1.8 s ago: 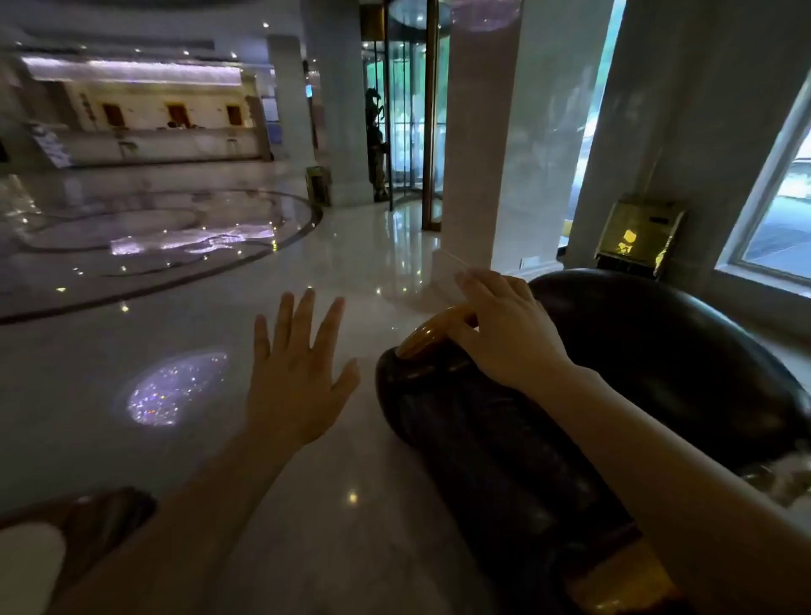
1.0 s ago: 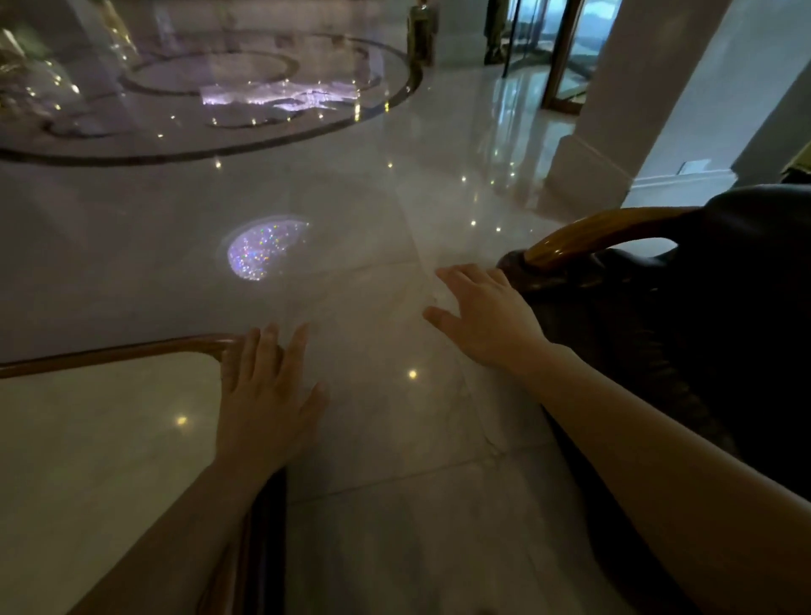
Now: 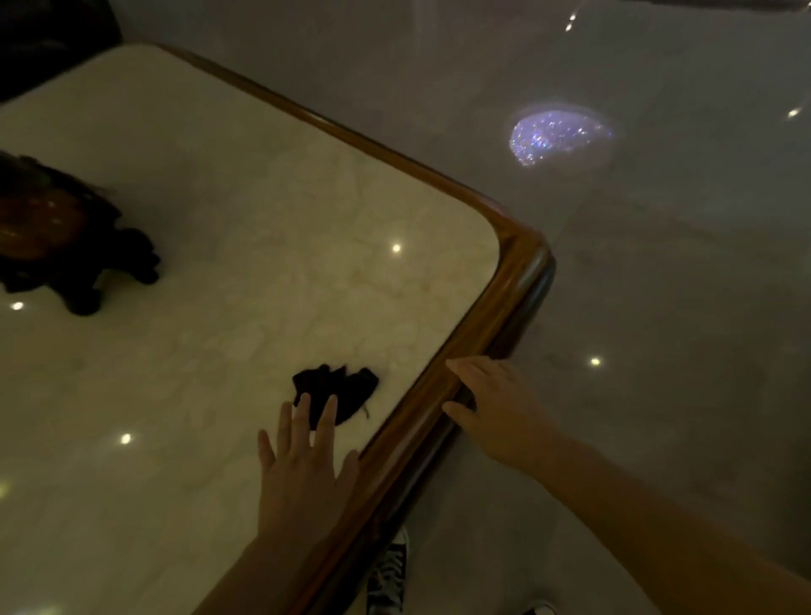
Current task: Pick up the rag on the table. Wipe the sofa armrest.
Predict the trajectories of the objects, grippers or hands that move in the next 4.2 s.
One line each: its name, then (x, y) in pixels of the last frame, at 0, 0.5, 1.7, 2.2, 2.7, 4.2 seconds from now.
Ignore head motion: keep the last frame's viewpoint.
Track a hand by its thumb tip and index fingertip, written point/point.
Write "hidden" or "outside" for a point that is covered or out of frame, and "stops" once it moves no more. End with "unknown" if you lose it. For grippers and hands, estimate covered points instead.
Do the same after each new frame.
black cloth rag: (335, 392) (322, 393) (449, 359) outside outside hidden
left hand: (356, 445)/(328, 394) (323, 440)/(289, 413) (362, 376)/(343, 325) (651, 425)/(635, 329) outside unknown
right hand: (443, 398)/(446, 354) (324, 420)/(307, 376) (440, 371)/(454, 341) outside outside unknown

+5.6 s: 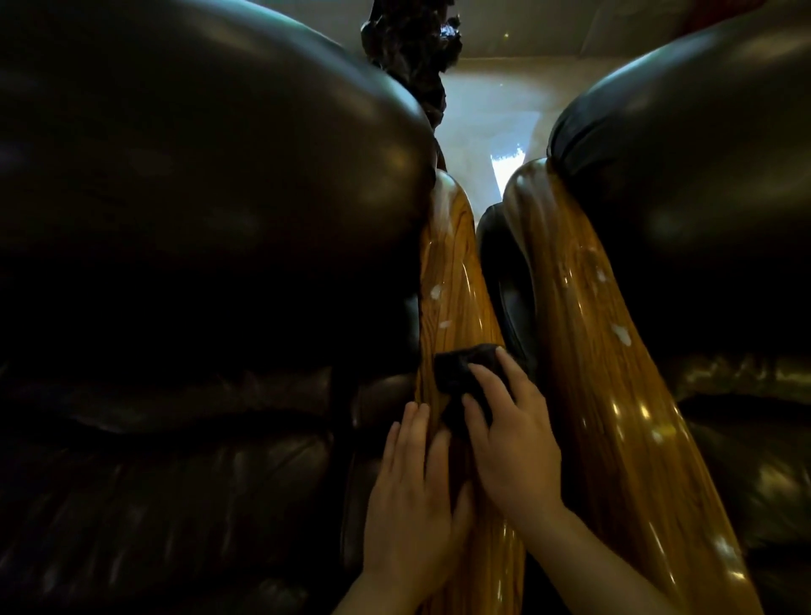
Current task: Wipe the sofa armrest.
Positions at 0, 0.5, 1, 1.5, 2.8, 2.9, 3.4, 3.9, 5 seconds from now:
black cloth rag: (466, 375) (475, 365) (460, 334) (458, 313) (448, 261) (444, 291) (459, 284) (466, 359) (470, 478)
left hand: (467, 477)/(442, 421) (464, 444)/(434, 387) (467, 450)/(436, 384) (463, 448)/(436, 387) (462, 451)/(437, 388) (461, 452)/(437, 392) (461, 449)/(435, 386) (454, 443)/(434, 387) (425, 569)/(416, 481)
right hand: (465, 396)/(473, 362) (480, 383)/(464, 351) (461, 348)/(467, 307) (458, 323)/(451, 299) (447, 253)/(437, 230) (437, 309)/(427, 285) (448, 290)/(468, 263) (462, 387)/(454, 352) (457, 515)/(459, 465)

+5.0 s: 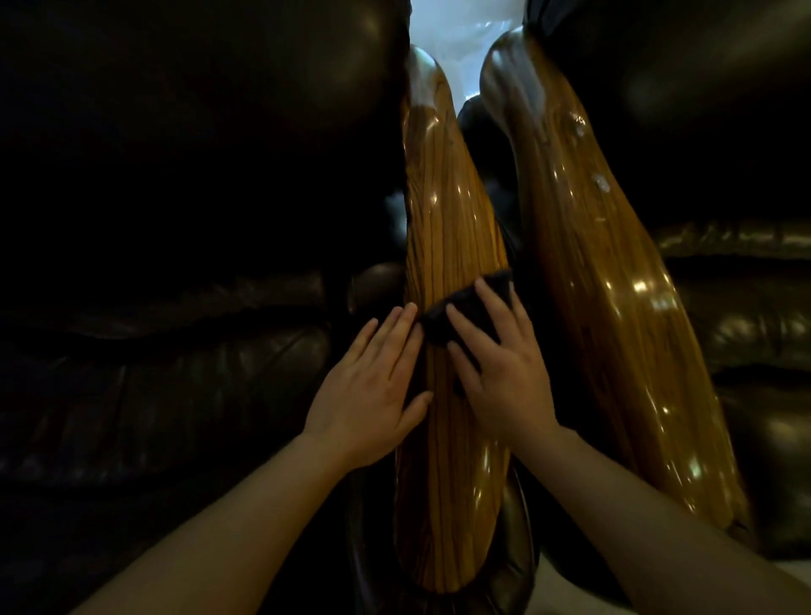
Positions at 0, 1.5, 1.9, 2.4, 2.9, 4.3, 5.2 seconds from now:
black cloth rag: (465, 311) (477, 402) (610, 393) (640, 251) (620, 188) (586, 173) (572, 165)
left hand: (430, 389)/(415, 319) (450, 363)/(446, 315) (508, 318)/(494, 268) (513, 225)/(485, 179) (506, 225)/(486, 182) (503, 222)/(479, 177) (498, 225)/(477, 178)
right hand: (455, 341)/(454, 304) (472, 451)/(459, 410) (627, 402)/(611, 371) (628, 270)/(630, 239) (615, 194)/(622, 176) (572, 197)/(563, 172) (563, 188)/(550, 168)

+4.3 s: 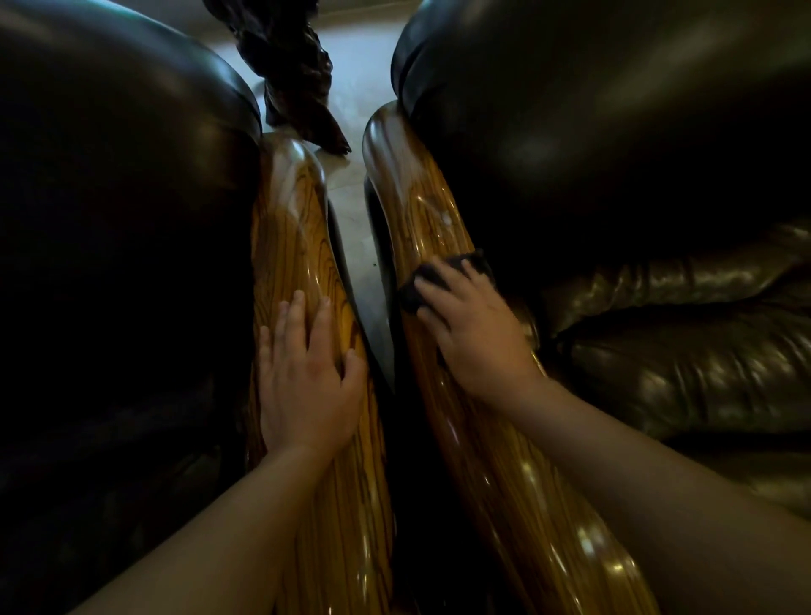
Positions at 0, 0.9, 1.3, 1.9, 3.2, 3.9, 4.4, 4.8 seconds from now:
black cloth rag: (440, 279) (426, 270) (414, 203) (401, 246) (474, 447) (599, 579) (354, 443) (279, 557)
left hand: (352, 347)/(323, 296) (348, 350)/(322, 298) (347, 349)/(321, 296) (346, 349)/(321, 296) (349, 349)/(322, 300) (343, 597)/(310, 518) outside/(288, 542) outside/(278, 592)
right hand: (426, 310)/(420, 277) (416, 298)/(407, 272) (404, 215)/(404, 194) (389, 252)/(382, 243) (471, 485)/(441, 438) outside/(589, 548) (354, 456)/(341, 423) outside/(238, 565)

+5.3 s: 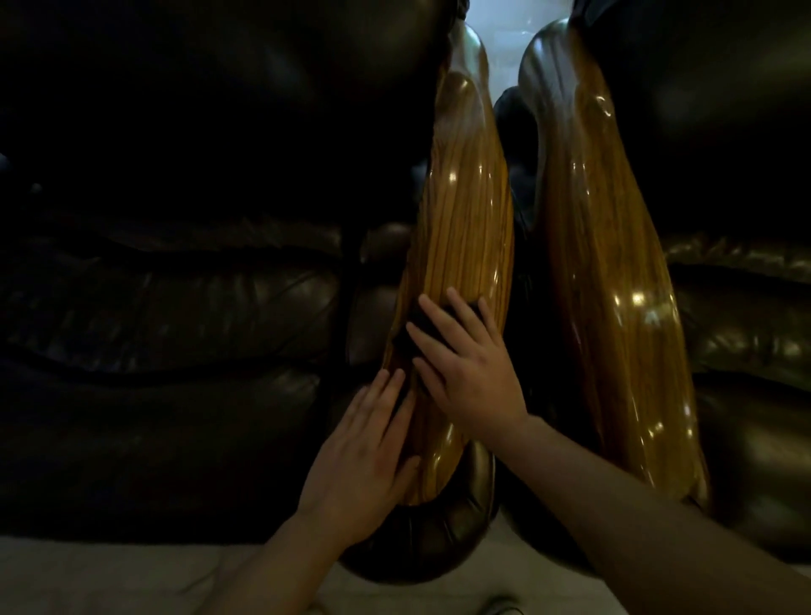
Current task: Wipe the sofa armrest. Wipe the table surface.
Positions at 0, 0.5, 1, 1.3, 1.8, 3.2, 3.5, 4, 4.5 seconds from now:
black cloth rag: (433, 334) (392, 377) (364, 453) (266, 555) hidden hidden hidden hidden hidden
left hand: (417, 452)/(406, 388) (339, 497)/(339, 426) (193, 554)/(170, 421) outside/(15, 485) unknown
right hand: (420, 355)/(414, 323) (395, 404)/(380, 372) (341, 402)/(340, 361) (203, 475)/(201, 381) unknown

